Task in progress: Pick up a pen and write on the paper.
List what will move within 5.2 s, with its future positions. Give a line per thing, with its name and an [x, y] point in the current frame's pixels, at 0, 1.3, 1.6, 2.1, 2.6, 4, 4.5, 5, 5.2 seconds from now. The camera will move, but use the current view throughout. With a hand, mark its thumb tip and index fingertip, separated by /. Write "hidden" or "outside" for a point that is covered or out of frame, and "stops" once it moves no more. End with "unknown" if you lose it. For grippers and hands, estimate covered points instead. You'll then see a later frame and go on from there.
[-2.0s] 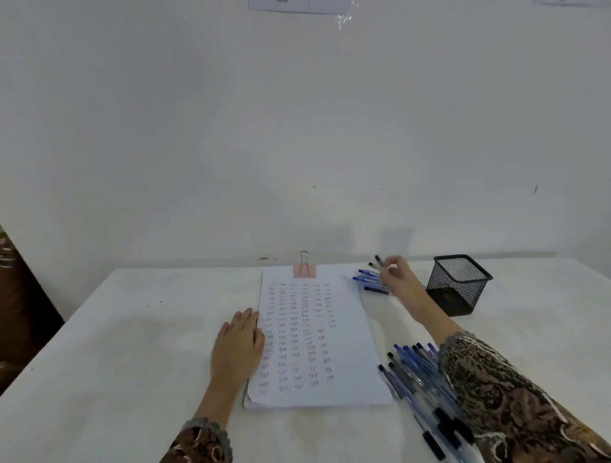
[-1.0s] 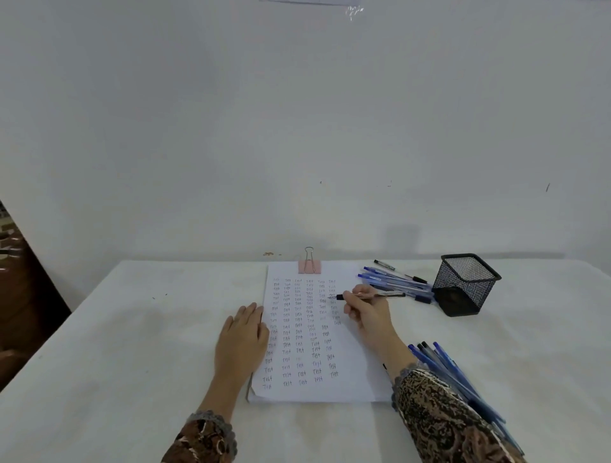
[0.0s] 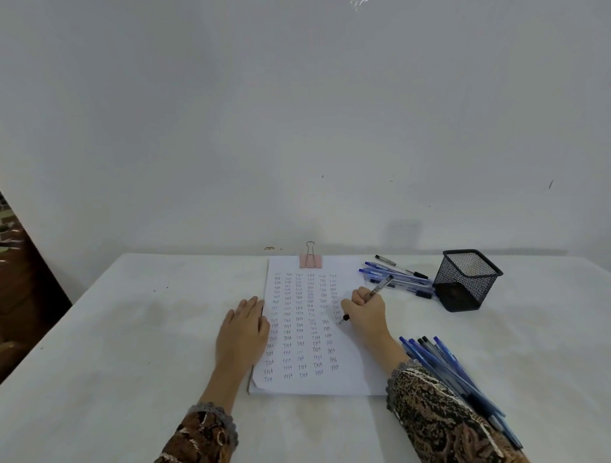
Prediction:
clear click pen with black grip: [365, 300] [385, 290] [389, 296] [423, 348] [422, 359] hidden hidden hidden hidden
clear pen with pale blue end: hidden hidden hidden hidden hidden [371, 299] [329, 305] [336, 280] [327, 302]
pale blue pen cap: hidden hidden hidden hidden hidden [396, 284] [298, 299] [282, 311] [287, 316]
left hand: [262, 312]/[260, 293] [261, 312]/[259, 293] [262, 313]/[260, 293] [261, 314]/[260, 294] [262, 313]/[260, 294] [262, 312]/[260, 294] [285, 312]/[281, 283] [291, 312]/[290, 315] [292, 315]/[291, 319]
right hand: [348, 310]/[364, 304] [406, 265]/[383, 277] [398, 279]/[388, 274] [424, 340]/[423, 339] [425, 315]/[429, 312] [407, 271]/[382, 285] [304, 297]/[303, 300] [350, 266]/[340, 274] [340, 285]/[329, 297]

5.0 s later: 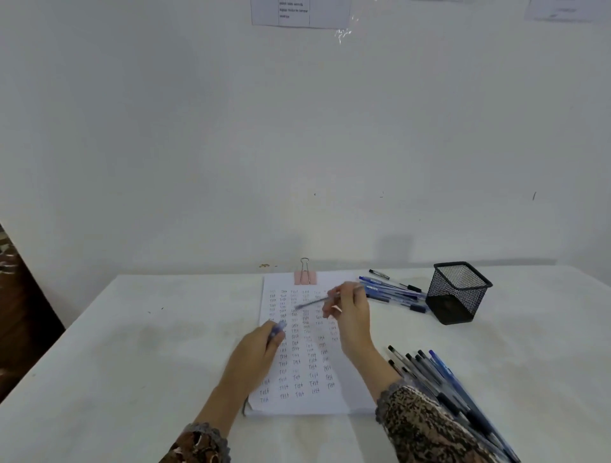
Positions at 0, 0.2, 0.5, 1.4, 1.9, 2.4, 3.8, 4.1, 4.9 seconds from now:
clear pen with pale blue end: [330, 297] [322, 319] [323, 323] [361, 300] [363, 323] [360, 324] [371, 314] [333, 312] [346, 297]
pale blue pen cap: [277, 329] [283, 334] [284, 339] [391, 289] [388, 304] [382, 304] [402, 291] [303, 308] [289, 332]
left hand: [286, 330]/[285, 333] [287, 333]/[286, 337] [289, 336]/[288, 338] [264, 327]/[256, 305] [266, 329]/[260, 309] [266, 330]/[261, 309] [266, 329]/[261, 309] [283, 333]/[277, 305] [289, 332]/[290, 330]
right hand: [344, 282]/[334, 291] [334, 302]/[324, 314] [337, 306]/[327, 317] [342, 299]/[343, 300] [346, 333]/[364, 327] [342, 333]/[360, 331] [366, 292]/[365, 315] [316, 305]/[315, 305] [354, 282]/[346, 288]

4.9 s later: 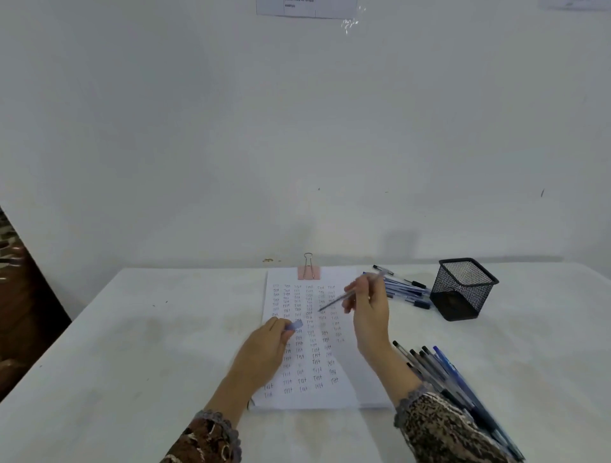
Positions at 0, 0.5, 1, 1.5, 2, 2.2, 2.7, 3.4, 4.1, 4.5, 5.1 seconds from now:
clear pen with pale blue end: [350, 292] [342, 311] [336, 316] [322, 320] [375, 323] [433, 374] hidden hidden hidden hidden hidden
pale blue pen cap: [293, 327] [294, 327] [294, 327] [291, 328] [349, 307] [410, 356] hidden hidden hidden hidden hidden
gray pen with black grip: [401, 299] [401, 299] [401, 299] [401, 299] [401, 299] [401, 299] [401, 299] [396, 292] [366, 320] [369, 323] [378, 322]
left hand: [293, 326]/[293, 325] [292, 326]/[294, 325] [292, 326]/[295, 322] [290, 327]/[294, 326] [273, 324]/[265, 299] [274, 326]/[266, 303] stops
right hand: [359, 277]/[350, 284] [350, 300]/[341, 307] [349, 304]/[339, 311] [319, 317]/[314, 322] [370, 316]/[368, 319] [436, 366]/[428, 357] [412, 297]/[409, 299] [394, 287]/[392, 287] [381, 285]/[359, 286] [385, 295]/[348, 300] [349, 331]/[368, 336]

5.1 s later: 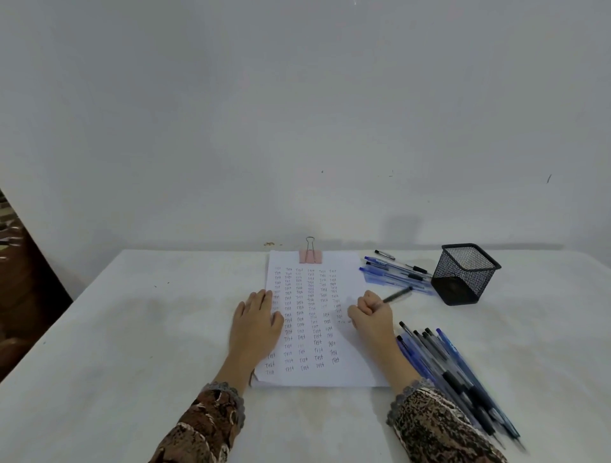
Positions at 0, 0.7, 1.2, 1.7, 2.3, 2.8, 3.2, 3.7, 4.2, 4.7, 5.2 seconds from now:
gray pen with black grip: [380, 304] [366, 303] [366, 303] [367, 304] [354, 274] [375, 303] [457, 367] [467, 376] hidden hidden hidden
translucent blue stick pen: [397, 281] [397, 281] [397, 281] [397, 281] [397, 281] [397, 281] [397, 281] [397, 281] [398, 288] [339, 304] [336, 293]
translucent blue pen cap: [375, 279] [375, 279] [375, 279] [375, 279] [375, 279] [375, 279] [375, 279] [375, 279] [378, 285] [309, 312] [301, 300]
left hand: [276, 307]/[268, 286] [276, 308]/[268, 285] [274, 309]/[268, 287] [275, 309]/[268, 287] [275, 307]/[268, 284] [276, 307]/[268, 286] [275, 308]/[268, 285] [275, 307]/[268, 284] [277, 306]/[268, 284] [307, 312]/[307, 292] [298, 303]/[300, 301]
right hand: [350, 314]/[370, 318] [344, 299]/[356, 319] [346, 301]/[360, 317] [347, 302]/[361, 317] [345, 267]/[335, 264] [354, 293]/[349, 290] [447, 366]/[432, 366] [461, 347]/[432, 357] [385, 285]/[390, 284] [316, 312]/[315, 318] [317, 289]/[321, 291]

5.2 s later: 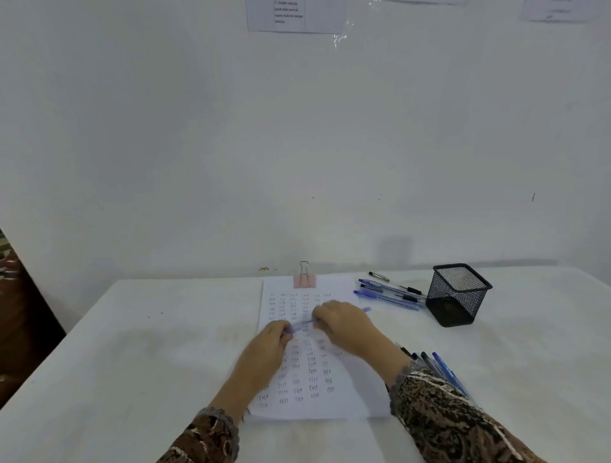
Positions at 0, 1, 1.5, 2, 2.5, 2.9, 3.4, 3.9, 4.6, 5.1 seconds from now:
translucent blue stick pen: [329, 319] [318, 319] [334, 300] [372, 325] [359, 336] [362, 336] [359, 334] [360, 336] [334, 321] [329, 337]
translucent blue pen cap: [294, 327] [287, 333] [299, 298] [406, 314] [379, 313] [383, 312] [376, 308] [377, 309] [304, 324] [295, 340]
left hand: [292, 330]/[294, 327] [289, 331]/[294, 330] [285, 327]/[282, 307] [277, 335]/[268, 311] [276, 336]/[269, 311] [275, 335]/[268, 312] [275, 336]/[269, 311] [274, 336]/[268, 311] [293, 343]/[287, 310] [293, 344]/[295, 335]
right hand: [310, 315]/[315, 317] [320, 311]/[312, 318] [341, 295]/[342, 298] [346, 334]/[354, 330] [341, 352]/[357, 348] [343, 352]/[359, 348] [341, 351]/[358, 348] [345, 349]/[360, 346] [311, 321]/[312, 321] [299, 338]/[324, 351]

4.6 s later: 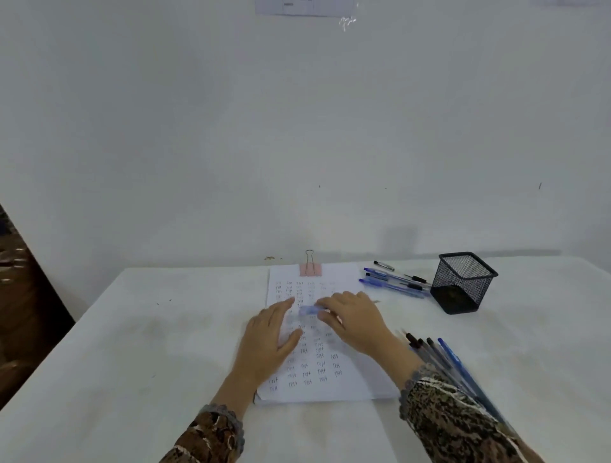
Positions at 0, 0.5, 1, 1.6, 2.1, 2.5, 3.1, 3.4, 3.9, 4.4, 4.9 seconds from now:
translucent blue stick pen: [342, 306] [336, 322] [353, 287] [335, 313] [331, 313] [440, 359] hidden hidden hidden hidden hidden
translucent blue pen cap: [311, 310] [302, 326] [300, 320] [295, 325] [295, 322] [416, 347] hidden hidden hidden hidden hidden
blue click pen: hidden hidden hidden [394, 277] [394, 277] [394, 277] [394, 277] [394, 277] [389, 277] [372, 304] [379, 323]
left hand: [301, 328]/[294, 297] [301, 329]/[302, 321] [298, 322]/[298, 316] [297, 324]/[299, 314] [303, 322]/[301, 310] [281, 317]/[269, 296] stops
right hand: [319, 307]/[319, 307] [307, 324]/[331, 337] [370, 273]/[350, 281] [344, 298]/[331, 312] [338, 306]/[338, 306] [455, 371]/[451, 359] [434, 363]/[451, 353] [403, 289]/[395, 282] [392, 284]/[381, 282] [407, 273]/[376, 268] [352, 318]/[366, 315]

